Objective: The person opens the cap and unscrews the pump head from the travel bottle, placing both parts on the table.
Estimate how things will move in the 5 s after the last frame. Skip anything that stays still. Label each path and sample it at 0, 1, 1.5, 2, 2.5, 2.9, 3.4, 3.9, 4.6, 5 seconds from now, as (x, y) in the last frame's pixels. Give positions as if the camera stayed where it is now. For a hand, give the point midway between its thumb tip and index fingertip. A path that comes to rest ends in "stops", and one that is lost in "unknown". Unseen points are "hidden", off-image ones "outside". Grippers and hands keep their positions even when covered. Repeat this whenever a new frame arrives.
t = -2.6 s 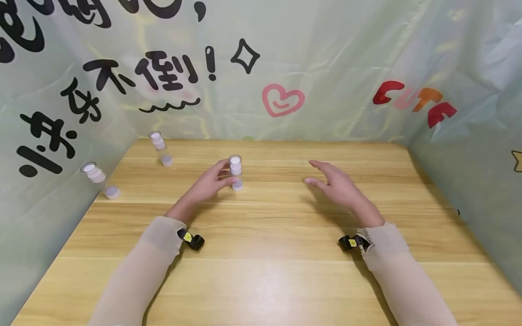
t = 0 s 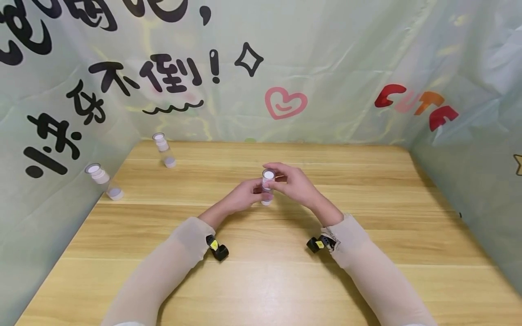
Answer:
clear plastic cap: (268, 177) (275, 175) (275, 175) (275, 175) (287, 157) (290, 160) (295, 159) (298, 162) (298, 172) (300, 176)
right hand: (267, 175) (273, 177) (274, 178) (273, 178) (285, 158) (290, 162) (295, 159) (299, 161) (300, 170) (302, 175)

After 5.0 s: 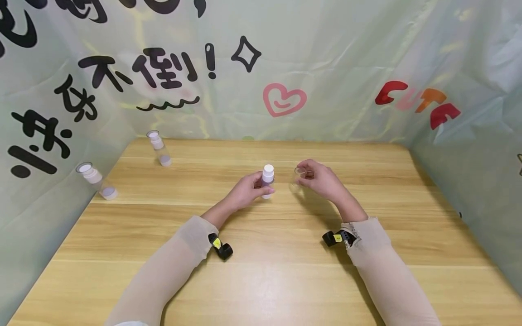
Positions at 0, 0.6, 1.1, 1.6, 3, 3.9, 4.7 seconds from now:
right hand: (301, 174) (302, 178) (308, 178) (302, 168) (269, 167) (268, 168) (278, 163)

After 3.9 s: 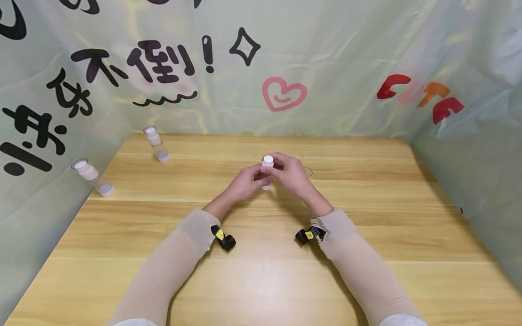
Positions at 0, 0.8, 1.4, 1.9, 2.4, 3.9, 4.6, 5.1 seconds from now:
right hand: (267, 164) (277, 160) (267, 165) (269, 164) (270, 164) (267, 164) (269, 164) (272, 165)

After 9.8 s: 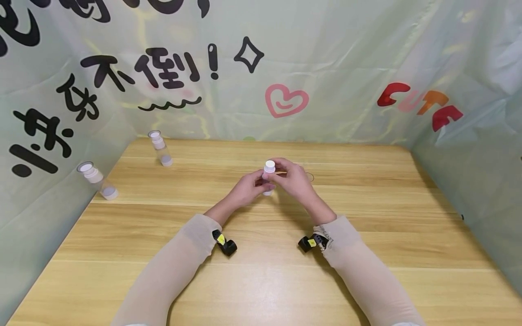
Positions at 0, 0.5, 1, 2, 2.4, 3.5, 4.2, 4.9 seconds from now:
white pump head: (270, 168) (270, 168) (270, 168) (272, 165) (273, 163) (284, 166) (289, 170) (307, 168)
right hand: (270, 169) (271, 169) (272, 169) (270, 169) (272, 166) (284, 168) (291, 172) (308, 169)

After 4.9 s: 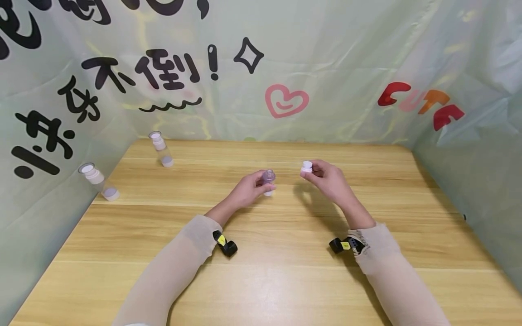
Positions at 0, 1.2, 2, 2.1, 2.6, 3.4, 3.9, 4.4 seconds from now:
white pump head: (307, 168) (330, 184) (338, 186) (338, 186) (338, 187) (339, 187) (339, 187) hidden
left hand: (279, 182) (276, 177) (276, 178) (276, 178) (275, 177) (264, 172) (237, 164) (201, 154)
right hand: (308, 169) (332, 182) (342, 183) (342, 182) (342, 181) (345, 174) (337, 165) (331, 167)

